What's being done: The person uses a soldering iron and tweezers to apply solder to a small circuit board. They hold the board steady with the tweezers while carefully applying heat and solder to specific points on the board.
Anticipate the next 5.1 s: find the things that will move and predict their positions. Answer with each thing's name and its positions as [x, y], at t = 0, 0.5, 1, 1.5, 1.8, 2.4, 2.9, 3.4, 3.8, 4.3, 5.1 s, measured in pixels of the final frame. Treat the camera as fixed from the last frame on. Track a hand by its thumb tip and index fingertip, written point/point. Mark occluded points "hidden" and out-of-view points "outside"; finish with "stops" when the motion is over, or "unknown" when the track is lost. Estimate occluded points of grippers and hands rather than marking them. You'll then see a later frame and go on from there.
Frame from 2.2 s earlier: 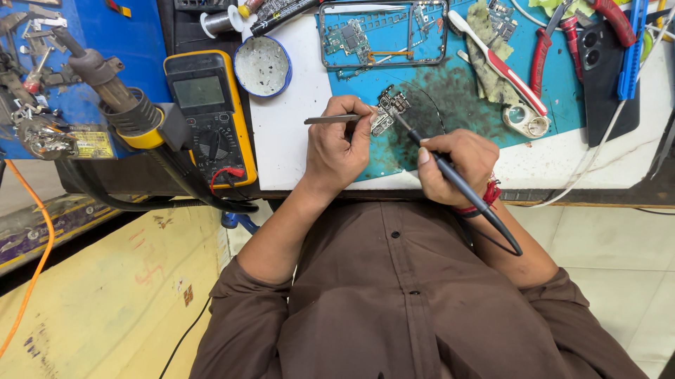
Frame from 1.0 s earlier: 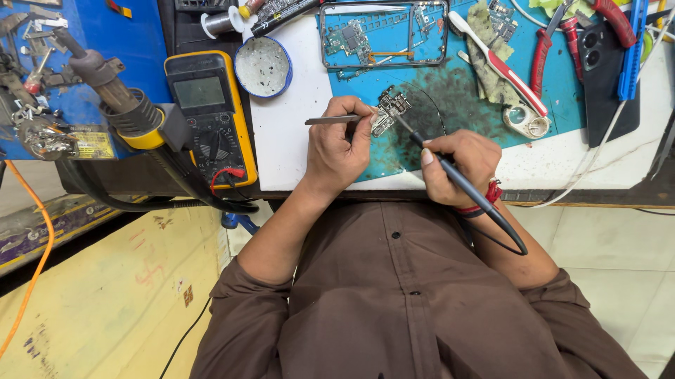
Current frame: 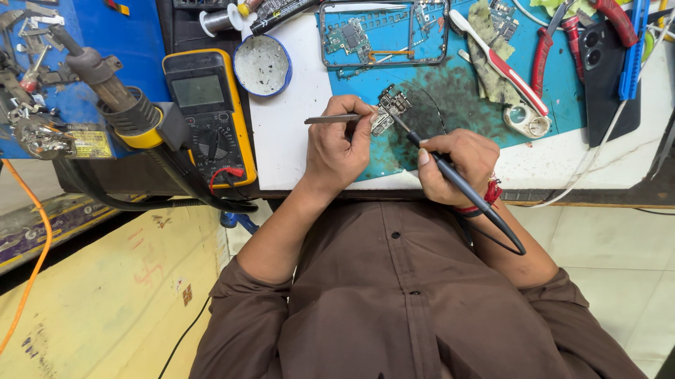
dark-handled soldering iron: [445, 167] [443, 167] [443, 162] [441, 163] [442, 161] [442, 165] [443, 167] [441, 169] [444, 140] [425, 127] [442, 165]
right hand: [424, 149]/[429, 145] [422, 149]/[427, 144] [424, 144]/[428, 138] [421, 145]/[426, 139] [423, 144]/[427, 139] [422, 148]/[426, 143] [422, 149]/[428, 145] [423, 152]/[428, 147] [423, 119]/[420, 101] [392, 122]/[411, 87] [418, 147]/[430, 147]

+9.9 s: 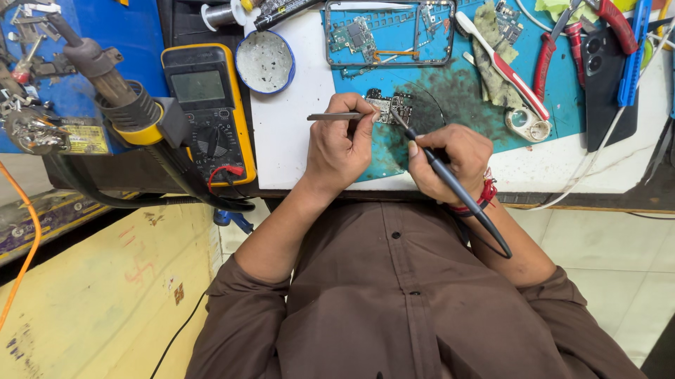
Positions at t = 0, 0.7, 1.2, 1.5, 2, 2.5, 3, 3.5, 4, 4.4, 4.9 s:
dark-handled soldering iron: [436, 163] [443, 149] [442, 144] [435, 165] [435, 169] [436, 169] [446, 158] [436, 172] stops
right hand: [414, 144]/[425, 143] [418, 127]/[422, 111] [418, 118]/[439, 100] [413, 150]/[418, 143] [411, 152]/[415, 144] [413, 151]/[418, 145] [418, 137]/[433, 126] [410, 151]/[422, 148] [414, 148]/[422, 147] [410, 153]/[419, 151] [412, 148]/[421, 146]

